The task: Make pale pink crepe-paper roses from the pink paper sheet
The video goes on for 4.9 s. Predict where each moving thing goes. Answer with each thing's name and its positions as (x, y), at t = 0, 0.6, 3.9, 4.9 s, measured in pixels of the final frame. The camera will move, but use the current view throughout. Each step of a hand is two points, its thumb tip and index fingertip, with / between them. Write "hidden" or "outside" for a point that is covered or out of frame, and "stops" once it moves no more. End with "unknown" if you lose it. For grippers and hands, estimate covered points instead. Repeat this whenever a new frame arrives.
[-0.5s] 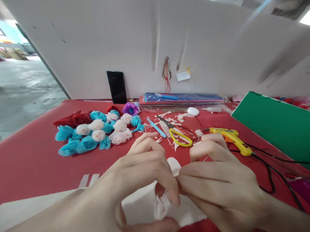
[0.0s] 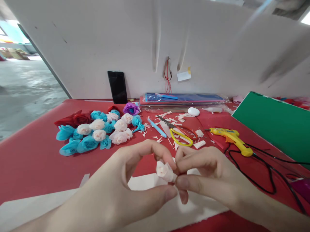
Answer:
pale pink paper rose on wire stem: (166, 172) (171, 154) hidden (170, 181)
left hand: (169, 183)/(171, 179) (150, 152)/(163, 146) unknown
right hand: (166, 183)/(173, 208) (175, 168)/(174, 179) (183, 183)/(173, 200) (167, 174)/(162, 187)

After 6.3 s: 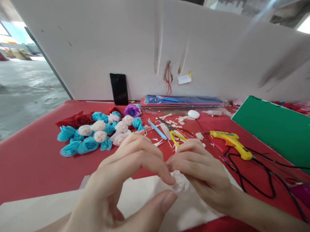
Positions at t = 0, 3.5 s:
pale pink paper rose on wire stem: (179, 182) (157, 224)
left hand: (169, 179)/(170, 187) (172, 195)/(166, 212)
right hand: (177, 166)/(168, 174) (168, 219)/outside

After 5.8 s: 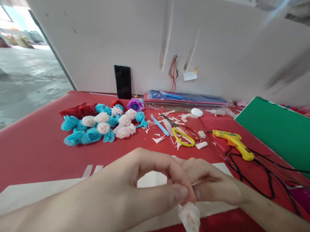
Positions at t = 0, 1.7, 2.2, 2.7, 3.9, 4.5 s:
pale pink paper rose on wire stem: (190, 216) (195, 204) (195, 205) (186, 209) (187, 171) (194, 165)
right hand: (188, 196)/(188, 223) (191, 185)/(191, 212) (192, 187)/(188, 210) (182, 190)/(180, 206) (185, 167)/(178, 183) (184, 158)/(183, 172)

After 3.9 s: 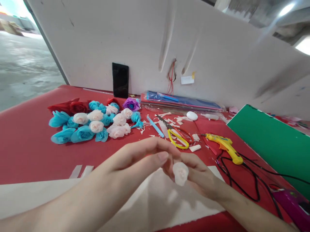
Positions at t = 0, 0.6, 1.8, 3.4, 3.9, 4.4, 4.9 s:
pale pink paper rose on wire stem: (181, 173) (188, 168) (181, 162) (169, 163) (164, 150) (159, 146) (163, 157)
left hand: (175, 155)/(181, 164) (181, 171)/(174, 181) (174, 164)/(165, 175) (172, 143)/(174, 154) unknown
right hand: (179, 170)/(171, 185) (178, 160)/(176, 174) (180, 157)/(172, 169) (169, 163)/(162, 185) (168, 156)/(165, 166) (160, 149)/(156, 156) (165, 163)/(163, 173)

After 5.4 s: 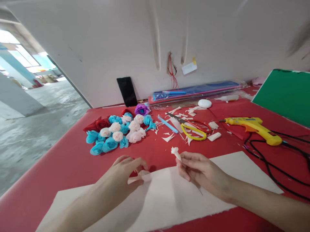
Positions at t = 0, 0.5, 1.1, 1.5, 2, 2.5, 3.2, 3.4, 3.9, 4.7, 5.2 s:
pale pink paper rose on wire stem: (176, 153) (176, 154) (175, 154) (175, 154) (175, 153) (175, 153) (177, 150) (182, 143) (175, 130) (180, 170) (182, 152)
pale pink crepe-paper petal: (144, 175) (143, 171) (144, 171) (142, 172) (141, 174) (143, 173) (133, 172) (144, 156) hidden hidden (153, 146)
left hand: (139, 177)/(145, 174) (148, 167)/(146, 167) (145, 164)/(145, 161) (147, 164)/(147, 162) (146, 166)/(149, 161) (145, 165)/(144, 165) (147, 155)/(143, 161) (154, 143)/(150, 144) (162, 134)/(177, 145) (186, 168)/(196, 184) (173, 144)/(177, 133)
right hand: (178, 157)/(181, 167) (178, 158)/(181, 169) (177, 159)/(181, 170) (177, 158)/(181, 169) (177, 159)/(182, 169) (177, 158)/(181, 170) (177, 156)/(180, 169) (178, 148)/(176, 164) (175, 136)/(162, 146) (172, 170)/(174, 176) (173, 145)/(169, 147)

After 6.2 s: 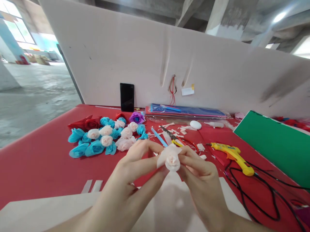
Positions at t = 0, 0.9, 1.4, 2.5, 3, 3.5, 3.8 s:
pale pink paper rose on wire stem: (172, 162) (161, 160) (154, 164) (154, 155) (149, 155) (151, 159) (151, 161)
pale pink crepe-paper petal: (167, 155) (164, 160) (156, 172) (157, 168) (155, 169) (156, 171) (156, 173)
left hand: (166, 162)/(192, 169) (167, 163)/(181, 176) (168, 166)/(167, 171) (167, 157)/(167, 164) (167, 156)/(156, 175) (169, 159)/(161, 178) (165, 160)/(162, 172)
right hand: (163, 159)/(163, 157) (166, 164)/(163, 173) (161, 173)/(158, 183) (170, 162)/(162, 183) (180, 172)/(173, 176) (175, 168)/(171, 176) (176, 168)/(175, 179)

